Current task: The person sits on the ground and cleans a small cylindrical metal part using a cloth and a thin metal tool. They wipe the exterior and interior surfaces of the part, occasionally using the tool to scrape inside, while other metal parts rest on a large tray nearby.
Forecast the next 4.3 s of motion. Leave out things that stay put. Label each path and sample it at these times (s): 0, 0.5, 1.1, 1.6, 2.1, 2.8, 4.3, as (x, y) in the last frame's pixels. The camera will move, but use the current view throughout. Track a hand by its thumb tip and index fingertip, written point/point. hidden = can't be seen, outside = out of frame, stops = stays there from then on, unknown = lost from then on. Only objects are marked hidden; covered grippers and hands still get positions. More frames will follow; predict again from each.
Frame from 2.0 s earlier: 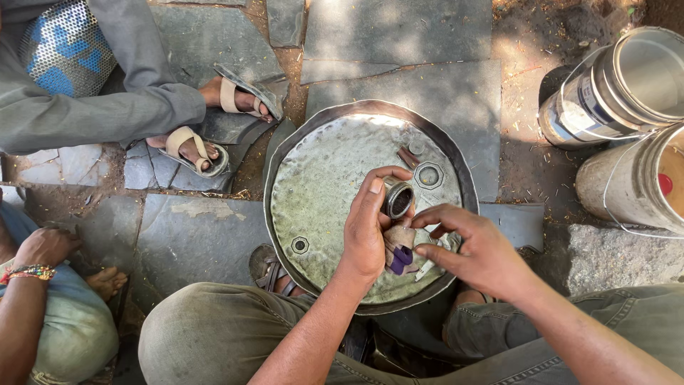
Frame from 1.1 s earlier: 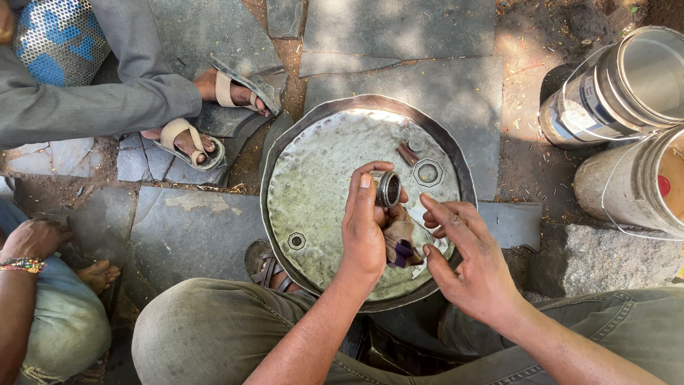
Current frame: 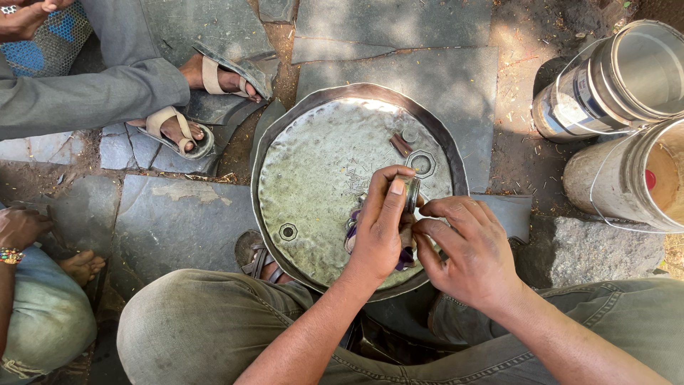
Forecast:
cylindrical threaded metal part: (407, 196) (404, 195) (390, 187) (391, 187) (382, 180) (394, 190) (433, 233)
beige and purple cloth: (404, 242) (409, 245) (401, 240) (402, 241) (404, 239) (442, 198) (436, 205)
left hand: (397, 185)/(411, 178) (389, 182)/(405, 177) (370, 175)/(390, 168) (369, 173)/(392, 169) (360, 165)/(388, 162) (380, 171)/(398, 172) (436, 207)/(430, 210)
right hand: (422, 237)/(420, 227) (428, 237)/(430, 227) (439, 224)/(438, 221) (420, 244)/(413, 221) (423, 241)/(424, 235) (477, 201)/(466, 185) (449, 231)/(452, 220)

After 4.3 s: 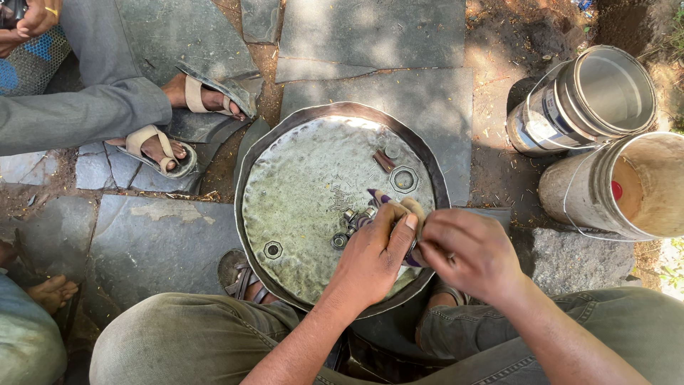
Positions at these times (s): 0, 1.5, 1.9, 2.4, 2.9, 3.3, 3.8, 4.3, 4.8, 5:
cylindrical threaded metal part: (408, 244) (401, 246) (402, 248) (404, 245) (402, 252) (399, 248) (404, 252) (400, 248) (401, 258) (400, 256)
beige and purple cloth: (410, 217) (409, 226) (402, 223) (408, 239) (408, 228) (405, 263) (410, 228) (406, 253) (373, 213) (368, 212)
left hand: (411, 219)/(405, 222) (404, 217)/(411, 201) (398, 222)/(402, 200) (399, 222)/(401, 203) (400, 219)/(410, 206) (395, 222)/(404, 201) (404, 221)/(413, 215) (399, 220)/(411, 202) (401, 221)/(407, 216) (401, 222)/(408, 207)
right hand: (423, 242)/(426, 231) (419, 250)/(426, 238) (419, 249)/(424, 237) (422, 245)/(421, 234) (418, 248)/(423, 236) (414, 248)/(415, 240) stops

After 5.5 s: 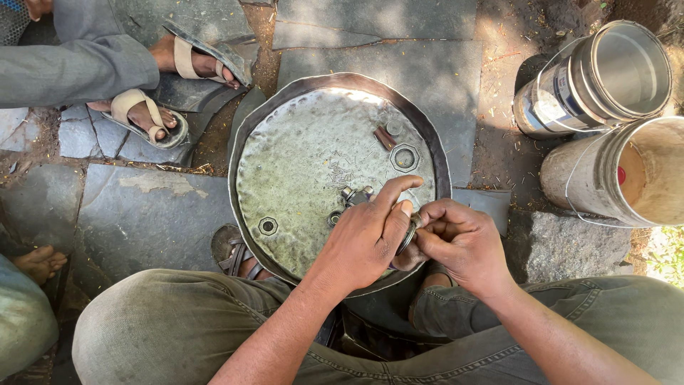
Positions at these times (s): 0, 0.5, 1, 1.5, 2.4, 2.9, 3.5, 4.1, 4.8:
cylindrical threaded metal part: (407, 233) (410, 238) (408, 230) (406, 231) (393, 223) (401, 232) (387, 212) (395, 210) (410, 227)
beige and purple cloth: (408, 252) (382, 192) (410, 246) (412, 206) (414, 234) (427, 218) (424, 208) (412, 226) (361, 206)
left hand: (408, 206)/(416, 180) (410, 206)/(415, 195) (406, 203)/(417, 182) (408, 197)/(414, 190) (382, 188)/(407, 175) (398, 197)/(415, 208) (373, 174)/(400, 186) (391, 183)/(394, 203) (415, 204)/(407, 207)
right hand: (419, 233)/(420, 227) (422, 235)/(429, 226) (422, 231)/(422, 222) (415, 236)/(421, 224) (428, 216)/(426, 206) (443, 202)/(438, 195) (455, 200)/(447, 197) (421, 224)/(413, 212) (417, 219)/(426, 205)

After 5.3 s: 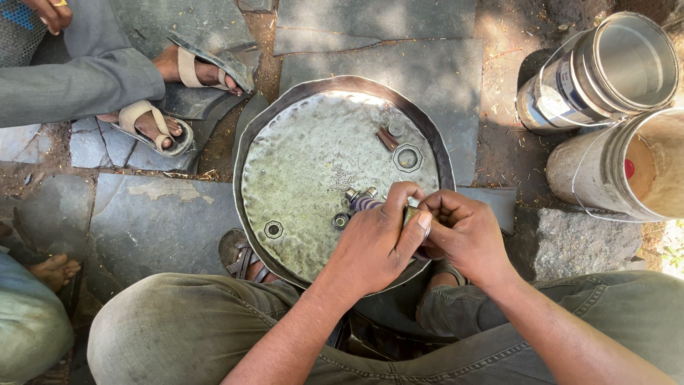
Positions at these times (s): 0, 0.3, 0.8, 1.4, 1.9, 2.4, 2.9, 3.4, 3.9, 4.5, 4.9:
cylindrical threaded metal part: (413, 221) (409, 242) (414, 238) (408, 237) (416, 234) (418, 232) (417, 233) (419, 235) stops
beige and purple cloth: (369, 205) (441, 193) (363, 202) (436, 191) (361, 200) (365, 201) (369, 201) (417, 260) (379, 200) (417, 198) (445, 196)
left hand: (424, 215)/(413, 195) (415, 200)/(425, 188) (413, 206)/(418, 184) (406, 209)/(409, 194) (412, 206)/(416, 190) (414, 211)/(418, 181) (413, 204)/(420, 198) (420, 208)/(423, 187) (414, 203)/(424, 198) (420, 210)/(426, 191) (417, 207)/(428, 190)
right hand: (419, 217)/(422, 219) (421, 236)/(420, 222) (423, 232)/(428, 223) (418, 233)/(415, 214) (420, 228)/(425, 222) (416, 227)/(426, 222) (425, 226)/(430, 218) (416, 226)/(426, 226) (422, 232)/(427, 220) (419, 232)/(425, 222) (423, 236)/(428, 225)

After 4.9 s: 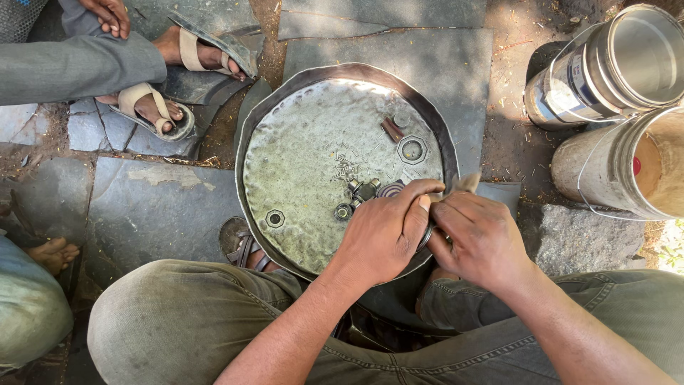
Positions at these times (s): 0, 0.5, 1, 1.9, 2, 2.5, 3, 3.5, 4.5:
cylindrical threaded metal part: (425, 233) (429, 225) (389, 206) (400, 220) (395, 219) (379, 203) (376, 200) (370, 194) (378, 198)
beige and purple cloth: (454, 189) (427, 249) (433, 219) (449, 219) (447, 217) (431, 202) (427, 200) (414, 177) (429, 173)
left hand: (426, 200)/(437, 183) (427, 200)/(437, 173) (382, 160)/(428, 167) (399, 179)/(425, 205) (393, 177)/(420, 201) (369, 164)/(403, 180) (364, 160)/(397, 179) (355, 157)/(386, 168) (363, 163)/(391, 179)
right hand: (430, 230)/(436, 219) (419, 217)/(426, 224) (457, 209)/(447, 198) (509, 206)/(491, 193) (506, 211)/(490, 192) (477, 208)/(479, 204) (477, 207)/(473, 202) (463, 181)/(466, 178) (474, 170)/(481, 159)

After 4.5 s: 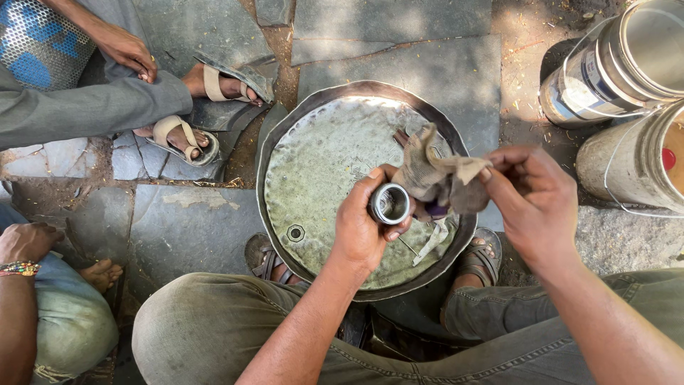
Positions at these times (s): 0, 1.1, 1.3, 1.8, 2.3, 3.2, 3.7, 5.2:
cylindrical threaded metal part: (389, 204) (352, 208) (365, 216) (339, 206) (403, 244) (379, 236) stops
beige and purple cloth: (438, 178) (376, 188) (386, 185) (374, 166) (449, 252) (416, 222) (424, 222) (429, 223)
thin metal rod tool: (407, 246) hidden hidden (442, 230) (624, 283) (473, 254) (474, 270) (522, 269)
left hand: (372, 172)/(401, 185) (305, 165)/(361, 192) (319, 170)/(383, 198) (295, 166)/(347, 178) (400, 200)/(424, 233) (372, 192)/(399, 226) (378, 196)/(405, 226) (375, 195)/(406, 229)
right hand: (484, 172)/(490, 161) (412, 238)/(415, 233) (404, 240)/(408, 234) (465, 225)/(467, 203) outside/(678, 212) (445, 254)/(430, 237) (446, 268)/(430, 251) (483, 258)/(480, 244)

